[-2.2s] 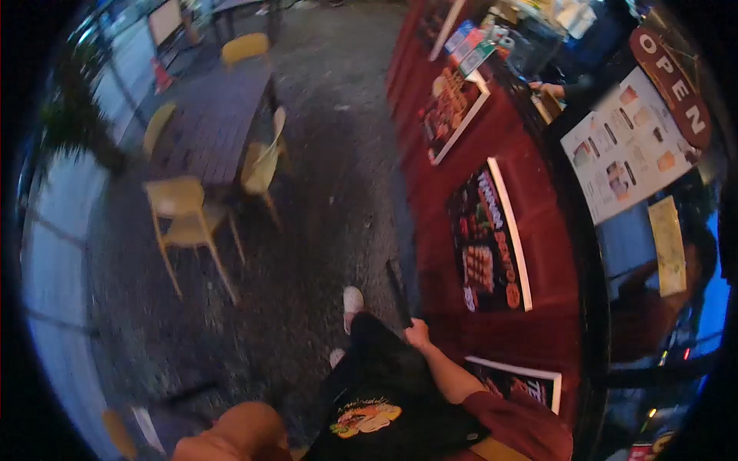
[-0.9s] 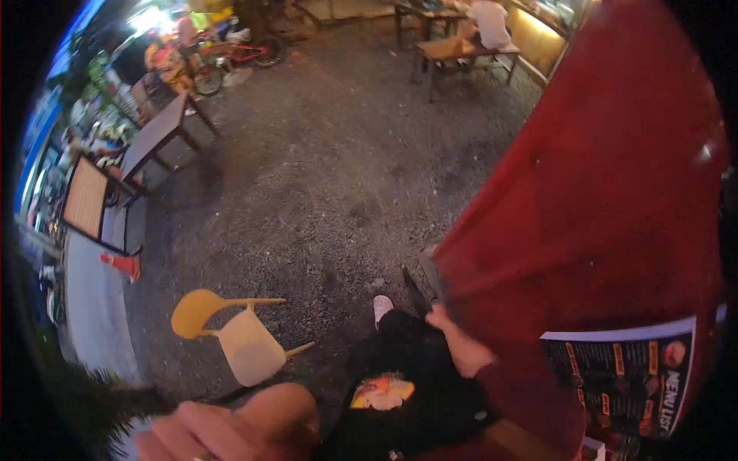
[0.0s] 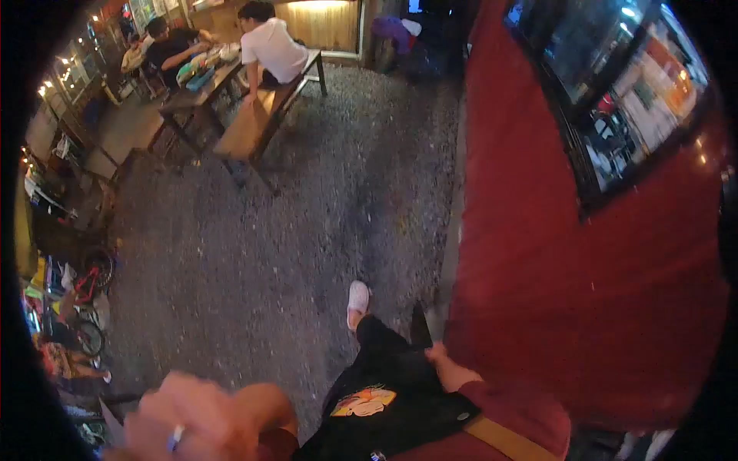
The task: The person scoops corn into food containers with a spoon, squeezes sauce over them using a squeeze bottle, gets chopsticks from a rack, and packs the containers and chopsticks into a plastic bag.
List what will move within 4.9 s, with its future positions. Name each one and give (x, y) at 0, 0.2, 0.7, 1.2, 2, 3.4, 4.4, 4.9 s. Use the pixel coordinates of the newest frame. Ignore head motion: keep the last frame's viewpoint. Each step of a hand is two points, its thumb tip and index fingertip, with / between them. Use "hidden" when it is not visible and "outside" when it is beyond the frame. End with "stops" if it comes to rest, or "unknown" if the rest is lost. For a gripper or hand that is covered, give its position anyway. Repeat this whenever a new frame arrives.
black plastic tray: (421, 328) (423, 293) (422, 156) (438, 118) hidden (483, 38) (546, 21) (559, 33)
left hand: (191, 285)/(223, 331) (325, 82)/(336, 97) outside outside outside (490, 11)/(490, 13) (548, 21)/(546, 24) (551, 25)/(550, 29)
right hand: (421, 348)/(425, 346) (421, 308)/(425, 309) (422, 164)/(426, 168) (437, 119)/(440, 126) (455, 52)/(458, 57) (478, 32)/(478, 36) (538, 16)/(539, 16) (562, 32)/(566, 32)

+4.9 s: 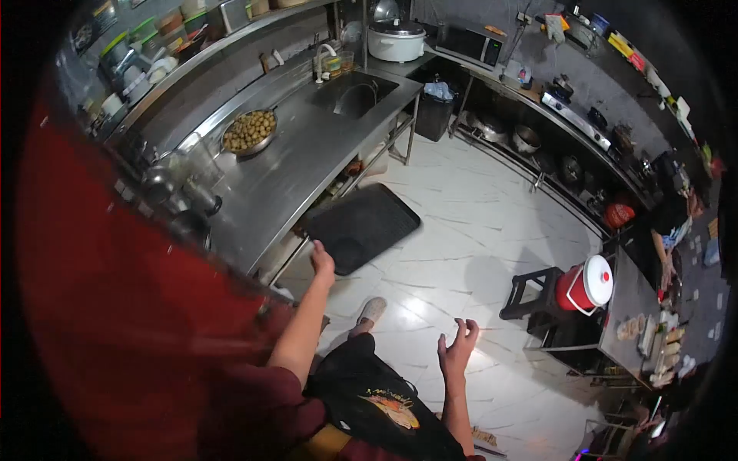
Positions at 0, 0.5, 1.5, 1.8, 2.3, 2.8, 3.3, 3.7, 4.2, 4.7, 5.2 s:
black plastic tray: (362, 228) (311, 158) hidden hidden hidden hidden hidden hidden hidden hidden hidden
open can of corn: hidden hidden hidden (664, 324) (664, 324) (664, 324) (664, 324) (664, 324) (659, 324) (668, 302) (671, 315)
left hand: (315, 237)/(322, 243) (293, 167)/(290, 174) (468, 274)/(449, 280) (528, 342)/(523, 341) (594, 385)/(587, 387) (606, 378)/(600, 384) (608, 373)/(601, 369) (600, 384)/(594, 386) (602, 397)/(599, 398) (614, 351)/(612, 345) (665, 325)/(667, 309)
right hand: (444, 337)/(458, 319) (447, 376)/(461, 379) (544, 414)/(542, 416) (611, 348)/(606, 345) (647, 372)/(644, 370) (664, 366)/(664, 363) (660, 353)/(659, 349) (661, 322)/(665, 311) (659, 323)/(659, 319) (663, 305)/(666, 293) (668, 317)/(669, 310)

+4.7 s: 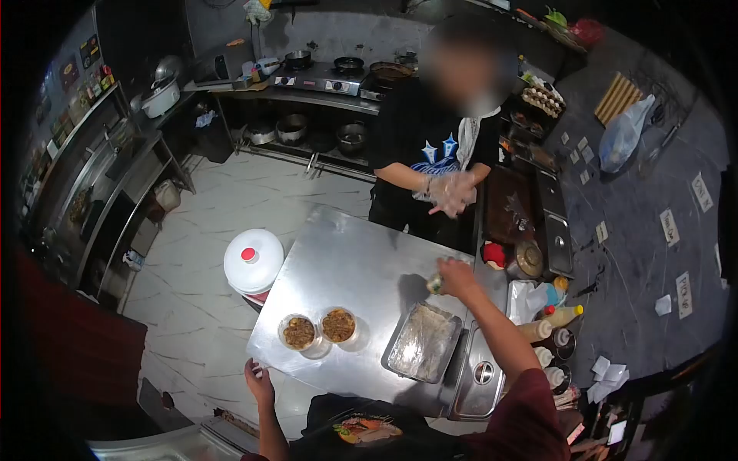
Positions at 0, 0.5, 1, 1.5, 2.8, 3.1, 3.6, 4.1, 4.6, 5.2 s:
open can of corn: (437, 284) (330, 327) (365, 356) (378, 359) (390, 373) (389, 370) (387, 365) (389, 359) (398, 356) (397, 357)
metal spoon: hidden hidden (370, 360) (396, 365) (407, 377) (407, 375) (405, 369) (405, 366) (418, 364) (399, 366)
left hand: (265, 370)/(251, 359) (345, 346)/(322, 310) (377, 368)/(369, 340) (384, 371)/(380, 344) (384, 392)/(390, 357) (382, 386)/(387, 350) (386, 381)/(380, 348) (392, 372)/(382, 339) (398, 373)/(400, 337) (401, 369)/(388, 340)
right hand: (441, 290)/(440, 265) (350, 330)/(333, 312) (368, 371)/(369, 341) (395, 370)/(404, 353) (384, 390)/(395, 360) (385, 387)/(394, 354) (377, 381)/(392, 350) (374, 374)/(387, 340) (381, 376)/(390, 341) (375, 371)/(395, 341)

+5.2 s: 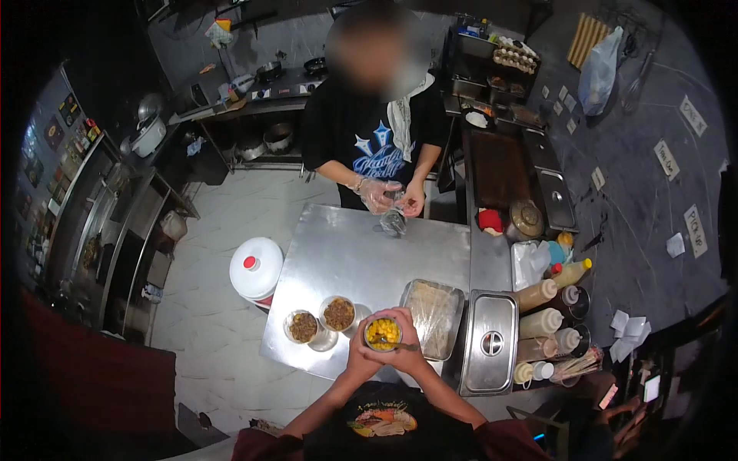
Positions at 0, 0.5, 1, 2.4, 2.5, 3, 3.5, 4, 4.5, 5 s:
open can of corn: (383, 334) (352, 354) (345, 361) (345, 356) (346, 356) (377, 367) (386, 369) (380, 363) stops
metal spoon: (389, 343) (363, 360) (356, 364) (354, 362) (354, 360) (381, 377) (382, 381) (380, 376) (377, 376) (395, 359)
left hand: (394, 348)/(376, 319) (370, 367)/(352, 343) (359, 373)/(344, 348) (364, 366)/(343, 344) (364, 363)/(344, 343) (381, 382)/(384, 353) (388, 380)/(387, 352) (376, 376)/(373, 346) (383, 375)/(373, 343) (383, 369)/(377, 343)
right hand: (363, 351)/(378, 319) (491, 315)/(508, 290) (693, 200)/(712, 178) (460, 346)/(467, 334) (418, 364)/(422, 350) (381, 379)/(377, 347) (383, 383)/(386, 356) (634, 266)/(667, 263) (406, 375)/(409, 351) (399, 362)/(398, 354)

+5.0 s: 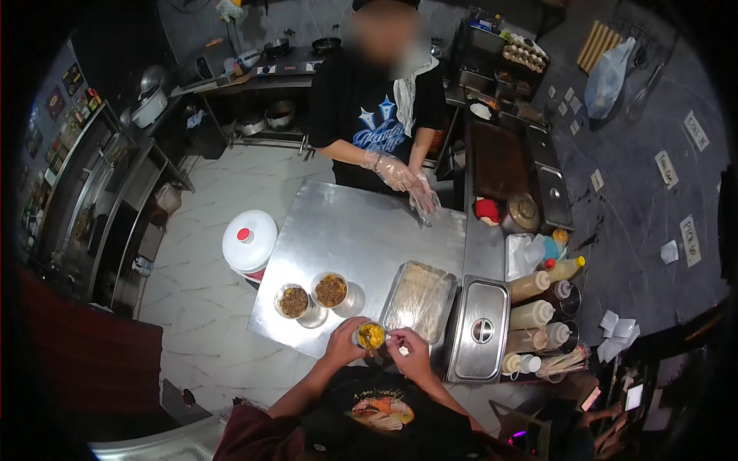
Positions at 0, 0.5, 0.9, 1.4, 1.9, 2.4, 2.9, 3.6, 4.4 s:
open can of corn: (370, 337) (362, 320) (369, 322) (373, 322) (375, 325) (359, 343) (364, 335) (367, 333) (363, 328)
metal spoon: (386, 338) (384, 329) (383, 333) (385, 336) (388, 339) (371, 354) (385, 335) (374, 335) (376, 329)
left hand: (372, 349)/(368, 322) (374, 336)/(356, 308) (380, 339)/(360, 309) (377, 339)/(368, 306) (380, 344)/(370, 311) (363, 356)/(358, 329) (362, 350)/(359, 319) stops
right hand: (390, 342)/(390, 334) (398, 334)/(396, 322) (389, 339)/(390, 322) (383, 344)/(391, 315) (387, 345)/(395, 318) (374, 356)/(374, 336) (396, 337)/(394, 339) (380, 347)/(375, 339) (382, 330)/(379, 327)

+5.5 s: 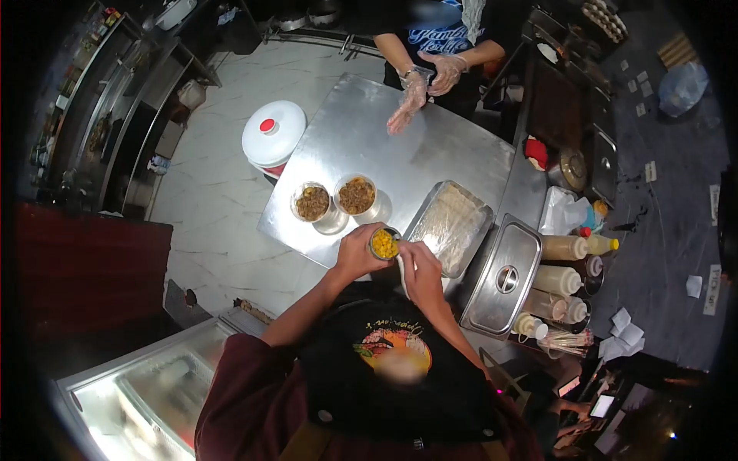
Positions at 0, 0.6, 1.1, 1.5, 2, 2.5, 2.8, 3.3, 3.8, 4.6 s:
open can of corn: (384, 243) (385, 243) (384, 250) (386, 252) (386, 249) (378, 254) (378, 256) (382, 254) (384, 257) (386, 260)
left hand: (392, 258)/(385, 228) (396, 255)/(381, 228) (390, 266)/(386, 237) (389, 269)/(390, 237) (395, 264)/(390, 234) (385, 270)/(384, 237) (383, 272)/(382, 233) (381, 269)/(378, 232) (376, 268)/(379, 238) (373, 267)/(375, 258)
right hand: (405, 252)/(401, 245) (409, 244)/(404, 245) (401, 263)/(399, 253) (409, 250)/(404, 246) (408, 250)/(405, 242) (397, 262)/(393, 255) (395, 262)/(393, 254) (382, 273)/(392, 240) stops

